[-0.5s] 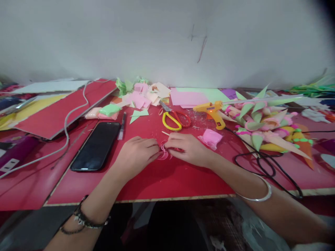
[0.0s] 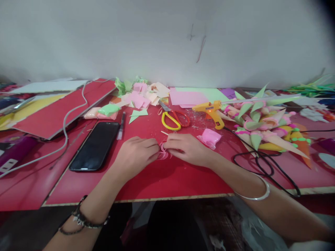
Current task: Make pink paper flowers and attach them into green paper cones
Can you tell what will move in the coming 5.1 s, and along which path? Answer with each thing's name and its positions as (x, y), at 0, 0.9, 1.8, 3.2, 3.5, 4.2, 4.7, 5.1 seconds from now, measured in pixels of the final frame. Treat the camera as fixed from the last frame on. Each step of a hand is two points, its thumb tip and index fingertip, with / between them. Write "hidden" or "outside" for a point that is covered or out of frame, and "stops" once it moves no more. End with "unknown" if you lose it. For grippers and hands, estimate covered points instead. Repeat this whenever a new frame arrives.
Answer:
pink swirled paper flower: (163, 151) (160, 148) (155, 153) (152, 155) stops
pointed light green paper piece: (138, 114) (138, 114) (138, 114) (141, 112) (144, 112) (122, 109) (134, 119) (135, 118)
left hand: (159, 150)/(154, 153) (165, 162)/(164, 131) (163, 159)/(158, 146) (143, 117)/(140, 112) (146, 114)/(143, 114) (138, 103)/(142, 105) (133, 121)/(134, 116) (136, 109)/(135, 109)
right hand: (167, 150)/(163, 152) (167, 150)/(165, 150) (169, 142)/(166, 144) (172, 138)/(169, 142) (172, 137)/(169, 141) (219, 110)/(225, 121) (210, 117)/(219, 115) (210, 117)/(214, 115)

